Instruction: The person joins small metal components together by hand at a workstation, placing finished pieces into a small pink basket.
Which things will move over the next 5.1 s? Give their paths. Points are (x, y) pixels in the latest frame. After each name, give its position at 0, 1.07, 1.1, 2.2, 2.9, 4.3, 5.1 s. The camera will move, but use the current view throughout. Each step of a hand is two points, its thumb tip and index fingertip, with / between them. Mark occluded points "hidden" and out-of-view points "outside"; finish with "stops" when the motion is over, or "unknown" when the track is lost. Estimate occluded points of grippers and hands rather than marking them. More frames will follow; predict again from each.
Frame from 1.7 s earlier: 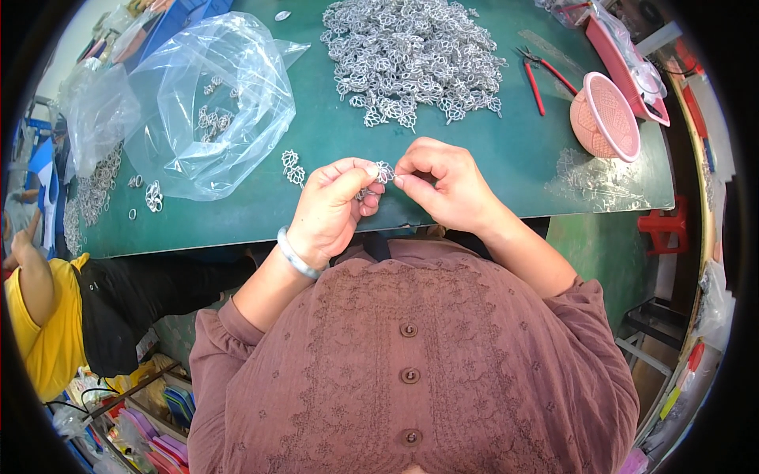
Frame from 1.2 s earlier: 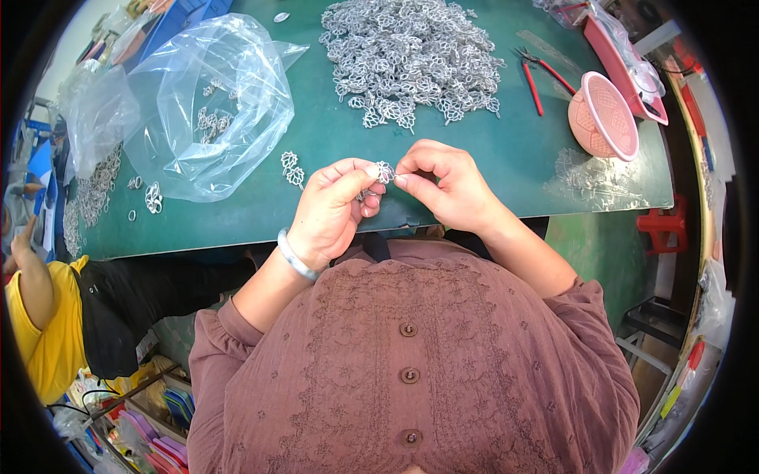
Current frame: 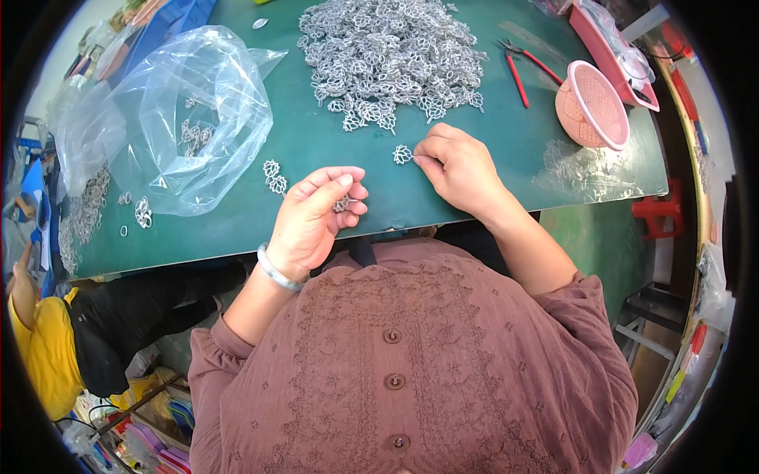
silver filigree metal piece: (402, 154) (506, 72) (540, 65) (533, 106) hidden hidden hidden
silver filigree metal piece: (277, 185) (277, 185) (277, 185) hidden hidden (349, 167) (349, 164)
left hand: (346, 177)/(360, 172) (352, 178)/(362, 168) (347, 180)/(358, 172) (279, 192)/(274, 191) (312, 185)/(310, 181) (333, 163)/(337, 169) (334, 164)/(340, 167)
right hand: (423, 159)/(422, 154) (515, 91)/(514, 92) (540, 85)/(539, 82) (384, 151)/(385, 137) (606, 90)/(607, 77) (351, 192)/(348, 159) (357, 190)/(357, 163)

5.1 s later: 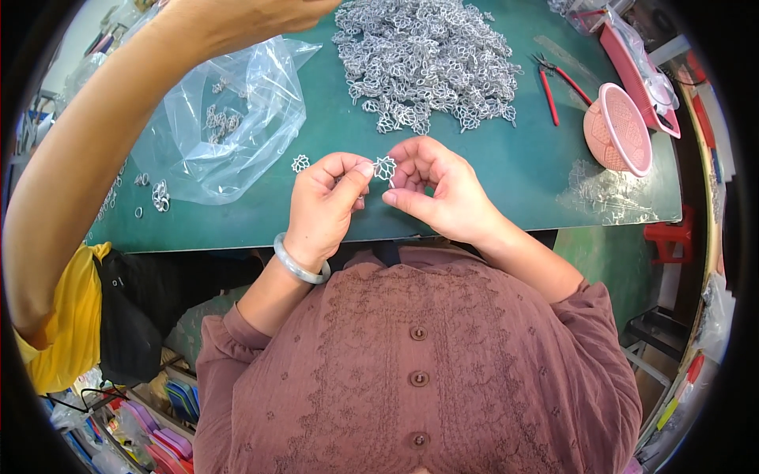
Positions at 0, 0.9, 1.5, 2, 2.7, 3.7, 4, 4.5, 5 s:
small bunch of silver metal pieces: hidden hidden (353, 187) (355, 189) hidden (313, 206) (264, 215) hidden hidden
silver filigree metal piece: (384, 168) (389, 166) (391, 171) (388, 172) (370, 171) (308, 191) (256, 216) hidden hidden
silver filigree metal piece: (300, 164) (300, 164) (300, 164) (300, 164) (300, 164) (300, 164) (300, 164) (304, 175) (384, 161)
left hand: (367, 165)/(372, 169) (368, 166)/(374, 167) (386, 183)/(388, 162) (386, 185)/(391, 159) (363, 179)/(373, 164) (307, 184)/(317, 174) (251, 209)/(265, 181) (300, 183)/(305, 166) (367, 162)/(381, 148)
right hand: (389, 195)/(390, 167) (392, 188)/(397, 195) (393, 188)/(402, 190) (396, 184)/(400, 181) (389, 185)/(397, 183) (360, 198)/(361, 186) (327, 182)/(326, 154) (335, 174)/(338, 171) (402, 181)/(410, 178)

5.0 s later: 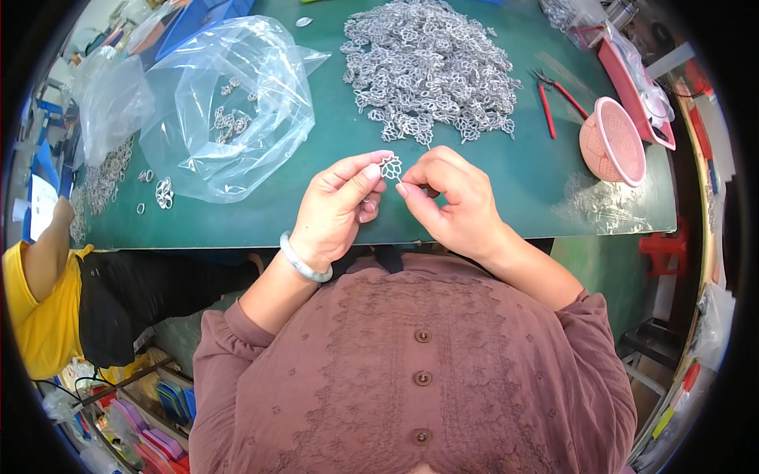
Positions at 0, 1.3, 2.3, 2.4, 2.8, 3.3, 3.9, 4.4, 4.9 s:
small bunch of silver metal pieces: hidden (395, 197) (377, 183) (376, 184) (376, 186) (375, 185) (373, 189) (387, 200) (388, 201)
silver filigree metal piece: (390, 167) (423, 166) (422, 168) (422, 168) (422, 170) (420, 170) (413, 175) stops
left hand: (373, 168)/(386, 155) (404, 168)/(416, 154) (406, 172)/(416, 156) (405, 172)/(415, 156) (408, 176)/(415, 160) (409, 178)/(414, 161) (401, 175)/(412, 158) (393, 169)/(412, 164) (394, 171)/(414, 172)
right hand: (406, 187)/(414, 184) (430, 189)/(433, 184) (427, 186)/(426, 186) (426, 187)/(424, 187) (423, 187)/(421, 187) (422, 186)/(420, 186) (418, 190)/(424, 191) stops

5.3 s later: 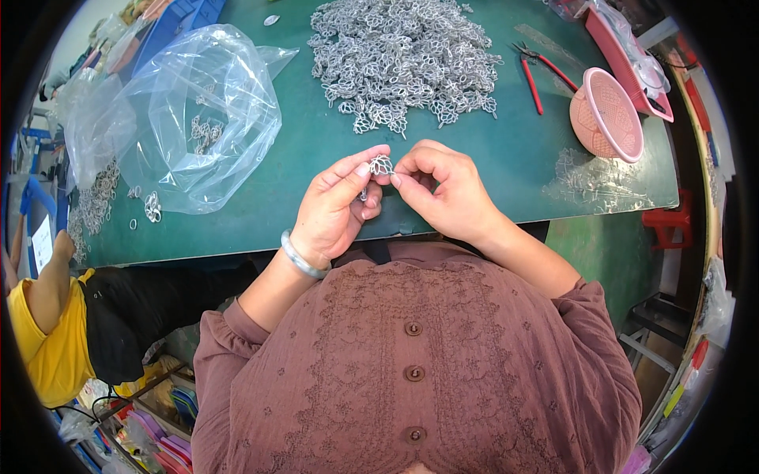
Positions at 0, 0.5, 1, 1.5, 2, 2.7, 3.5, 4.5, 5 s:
small bunch of silver metal pieces: (363, 196) (357, 191) (350, 186) hidden hidden (346, 191) hidden hidden hidden
silver filigree metal piece: (381, 165) (384, 167) (387, 170) (383, 168) (383, 168) (358, 173) hidden hidden hidden
left hand: (365, 166)/(384, 148) (374, 171)/(384, 148) (381, 175)/(387, 152) (373, 176)/(382, 150) (368, 175)/(379, 156) (340, 165)/(350, 167) (209, 133)/(204, 112) (385, 157)/(389, 138) (389, 163)/(387, 140)

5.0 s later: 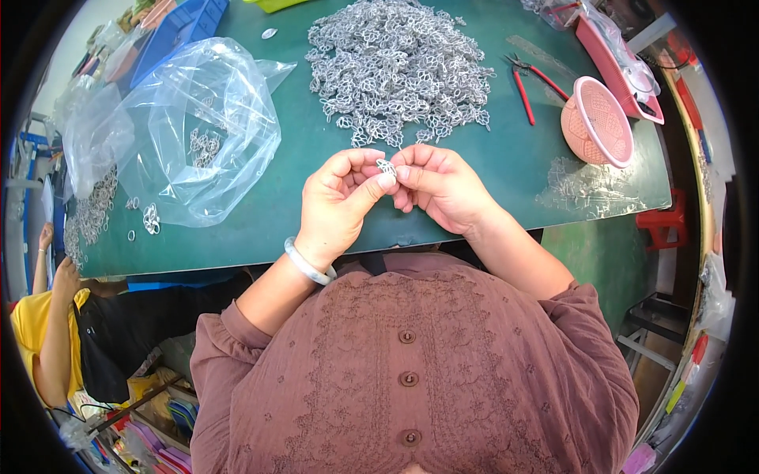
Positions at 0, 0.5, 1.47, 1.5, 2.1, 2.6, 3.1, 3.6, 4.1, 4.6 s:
silver filigree metal piece: (387, 168) (385, 169) (382, 168) (382, 168) (382, 170) (380, 175) (381, 174) (387, 170) (376, 181) (348, 197)
left hand: (387, 177)/(384, 155) (388, 177)/(382, 160) (368, 169)/(369, 175) (368, 169)/(370, 176) (366, 166)/(372, 177) (364, 170)/(373, 179) (363, 170)/(373, 179) (371, 172)/(375, 181) (359, 174)/(374, 170) (349, 173)/(364, 167)

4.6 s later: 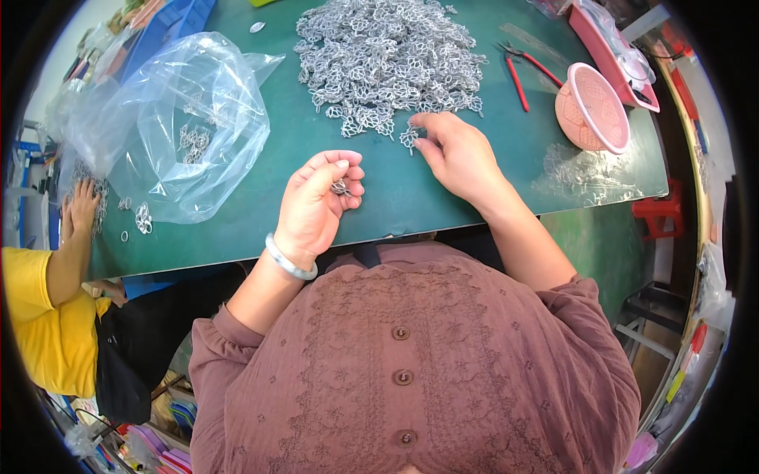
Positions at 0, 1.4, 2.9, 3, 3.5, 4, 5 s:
silver filigree metal piece: (339, 187) (356, 194) (360, 197) (360, 197) hidden hidden (355, 206)
silver filigree metal piece: (409, 139) (379, 162) (376, 162) (377, 164) (377, 163) (373, 164) (380, 171)
left hand: (339, 163)/(355, 156) (359, 160)/(376, 159) (361, 166)/(375, 148) (362, 167)/(375, 147) (363, 168)/(376, 148) (360, 169)/(373, 148) (365, 161)/(377, 181)
right hand: (424, 141)/(420, 126) (392, 181)/(398, 176) (395, 180)/(394, 175) (395, 180)/(394, 175) (395, 180)/(394, 175) (391, 183)/(394, 177) (396, 165)/(395, 176)

